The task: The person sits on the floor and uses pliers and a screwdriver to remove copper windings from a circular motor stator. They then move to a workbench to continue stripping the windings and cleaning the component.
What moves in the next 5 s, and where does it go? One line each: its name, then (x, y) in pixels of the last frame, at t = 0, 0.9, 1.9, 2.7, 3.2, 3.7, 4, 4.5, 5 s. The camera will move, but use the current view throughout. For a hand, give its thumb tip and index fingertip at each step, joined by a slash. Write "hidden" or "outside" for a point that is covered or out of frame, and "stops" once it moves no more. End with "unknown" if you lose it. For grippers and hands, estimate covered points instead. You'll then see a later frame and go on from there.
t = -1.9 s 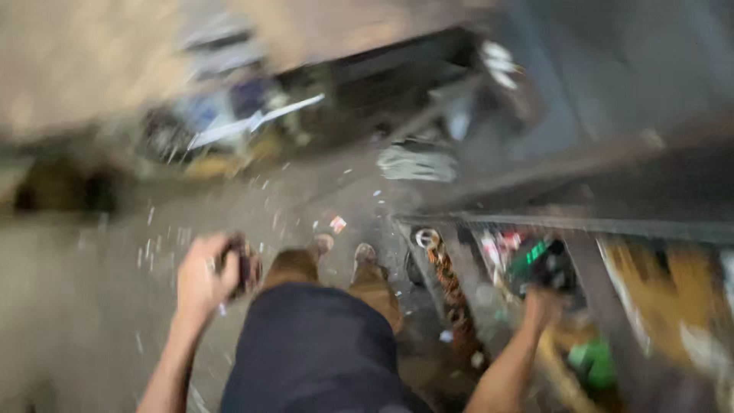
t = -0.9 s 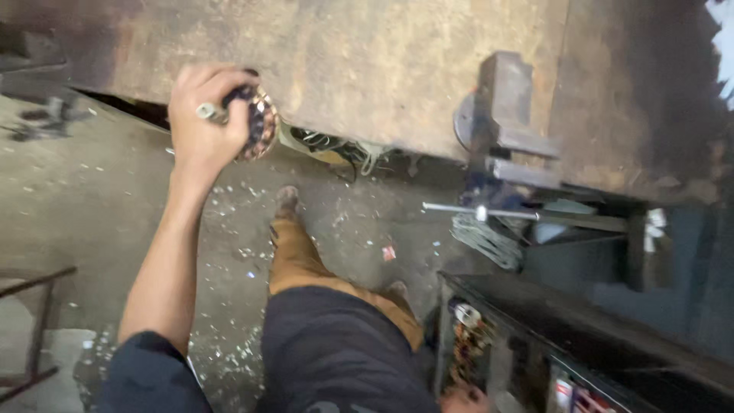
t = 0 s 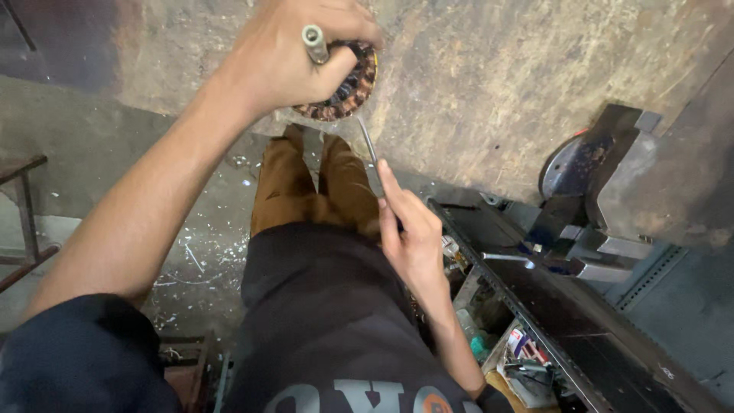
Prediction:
round motor stator with copper windings, yellow rim and shaft: (335, 78) (332, 76) (348, 102) (335, 90) (329, 81) (307, 69) (344, 187) (429, 271) (387, 305)
green-handled screwdriver: (377, 172) (339, 164) (351, 180) (332, 197) (319, 186) (494, 297) (432, 342) (607, 398) (460, 370)
left hand: (337, 54)/(364, 48) (334, 70)/(374, 57) (355, 81)/(372, 58) (338, 65)/(347, 42) (328, 48)/(338, 31) outside (298, 114)/(374, 81) (370, 231)/(452, 179) (309, 249)/(330, 257)
right hand: (383, 201)/(384, 162) (340, 179)/(346, 149) (342, 193)/(364, 154) (338, 183)/(325, 193) (332, 164)/(316, 207) (441, 291)/(434, 271) (370, 313)/(392, 296) (510, 389)/(521, 383) (481, 398)/(461, 348)

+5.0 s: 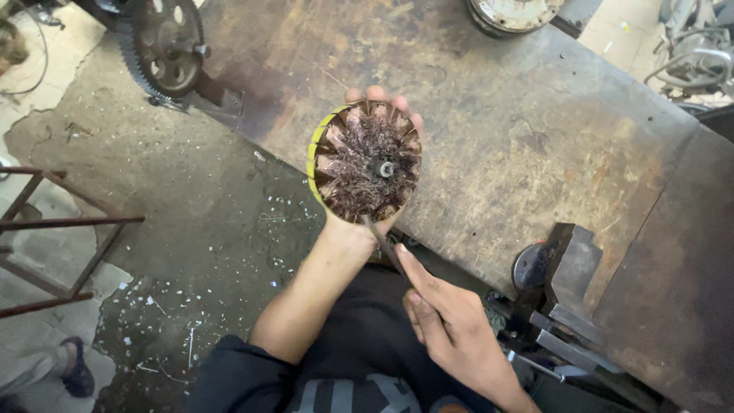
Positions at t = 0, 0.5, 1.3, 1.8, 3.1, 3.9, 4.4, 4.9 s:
round motor stator with copper windings, yellow rim and shaft: (365, 163) (353, 139) (384, 103) (375, 99) (367, 165) stops
green-handled screwdriver: (399, 266) (386, 252) (400, 225) (383, 197) (364, 247) (356, 243) (355, 236) (356, 224)
left hand: (344, 121)/(352, 101) (312, 114)/(347, 81) (377, 77)/(390, 50) (353, 78)/(368, 45) (377, 158)/(391, 154) (372, 157)/(379, 155) (368, 167)/(378, 159) (374, 162)/(396, 159)
right hand: (411, 297)/(401, 247) (389, 268)/(385, 222) (401, 256)/(409, 209) (376, 205)/(402, 165) (358, 265)/(353, 271) (351, 259)/(353, 261) (351, 246)/(351, 253) (353, 226)/(353, 240)

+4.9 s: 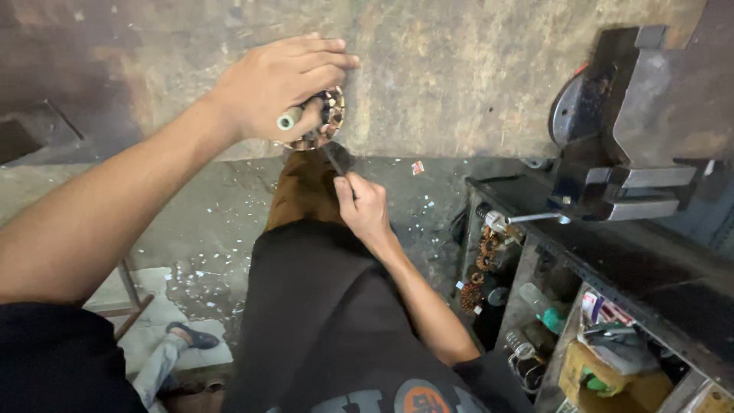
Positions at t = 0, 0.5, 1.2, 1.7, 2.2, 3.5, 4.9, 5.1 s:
round motor stator with copper windings, yellow rim and shaft: (310, 115) (319, 122) (318, 115) (316, 110) (312, 97) (310, 115) stops
green-handled screwdriver: (338, 169) (351, 174) (350, 161) (335, 171) (330, 169) (357, 197) (343, 184) (344, 193)
left hand: (317, 99)/(344, 75) (317, 109)/(340, 79) (324, 109)/(340, 74) (310, 96)/(324, 65) (306, 89)/(316, 57) (308, 99)/(331, 86) stops
right hand: (338, 176)/(346, 188) (351, 177)/(359, 189) (350, 165)/(349, 165) (336, 183)/(330, 205) (345, 185)/(333, 224) (366, 212)/(371, 229) (340, 187)/(347, 188) (343, 204)/(350, 211)

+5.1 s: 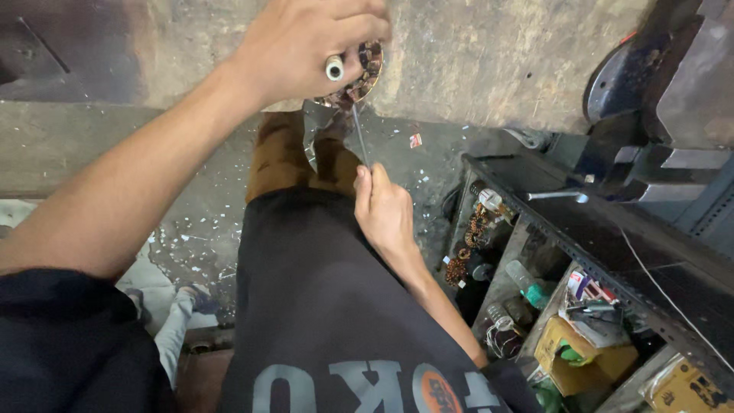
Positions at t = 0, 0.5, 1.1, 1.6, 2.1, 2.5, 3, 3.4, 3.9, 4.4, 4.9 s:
round motor stator with copper windings, yellow rim and shaft: (344, 71) (347, 62) (349, 64) (348, 63) (352, 63) (350, 69) (342, 51) (354, 75) (346, 87) (348, 74) (368, 83)
green-handled screwdriver: (366, 161) (360, 146) (364, 140) (349, 159) (360, 156) (353, 141) (384, 210) (469, 88) (470, 40) stops
left hand: (344, 53)/(374, 34) (342, 52)/(363, 29) (341, 48)/(361, 31) (334, 47)/(365, 17) (341, 58)/(361, 25) (334, 56)/(361, 30) (365, 27)/(360, 21) (364, 35)/(399, 40) (359, 56)/(390, 62) (361, 47)/(378, 57) (379, 34)/(397, 44)
right hand: (362, 173)/(368, 181) (360, 158)/(364, 165) (359, 145)/(366, 156) (362, 148)/(350, 188) (367, 152)/(356, 188) (346, 139)/(346, 155) (392, 199)/(391, 212) (460, 121)/(469, 108) (377, 159)/(380, 123) (339, 143)/(335, 117) (374, 138)/(383, 113)

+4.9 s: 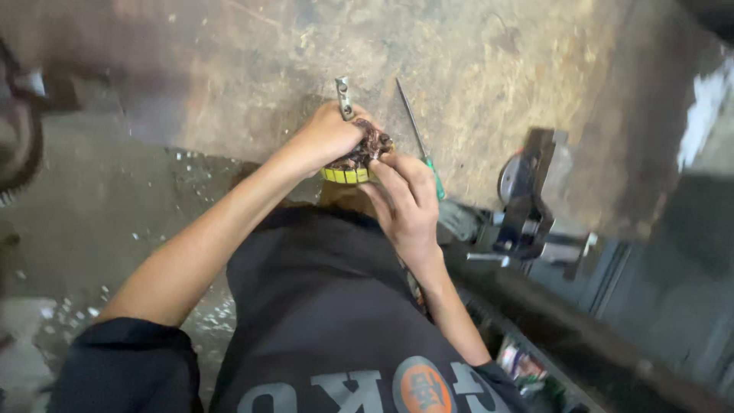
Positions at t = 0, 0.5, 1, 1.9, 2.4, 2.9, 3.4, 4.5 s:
round motor stator with copper windings, yellow rim and shaft: (356, 154) (376, 163) (359, 138) (332, 135) (329, 130) hidden hidden (323, 138)
metal tool drawer: hidden hidden hidden hidden hidden (549, 232) (551, 248) (553, 246)
left hand: (367, 124)/(378, 132) (390, 131)/(397, 136) (377, 116)/(381, 107) (358, 137)/(351, 87) (354, 160)/(363, 112) unknown
right hand: (365, 184)/(379, 164) (412, 195)/(422, 182) (431, 162)/(431, 142) (385, 296)/(383, 290) (437, 297)/(435, 291) (548, 220)/(539, 210) (535, 267)/(526, 254) (583, 277)/(584, 267)

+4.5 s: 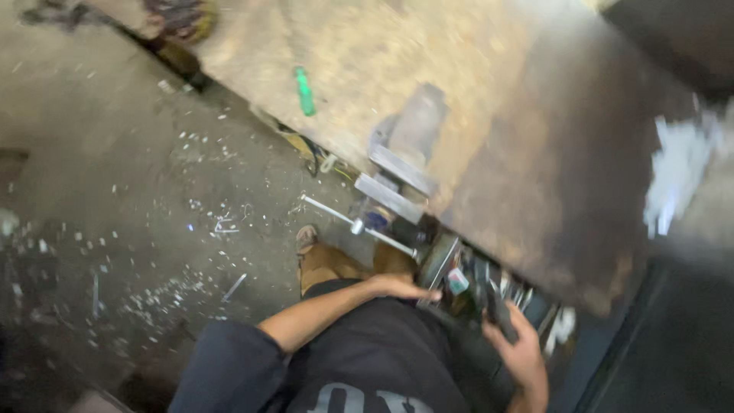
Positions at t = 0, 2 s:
round motor stator with copper windings, yellow rim and shaft: (179, 16) (217, 35)
grey-handled cutting pliers: (498, 310) (212, 102)
left hand: (436, 295)/(414, 292) outside
right hand: (487, 324)/(493, 313) (187, 91)/(202, 85)

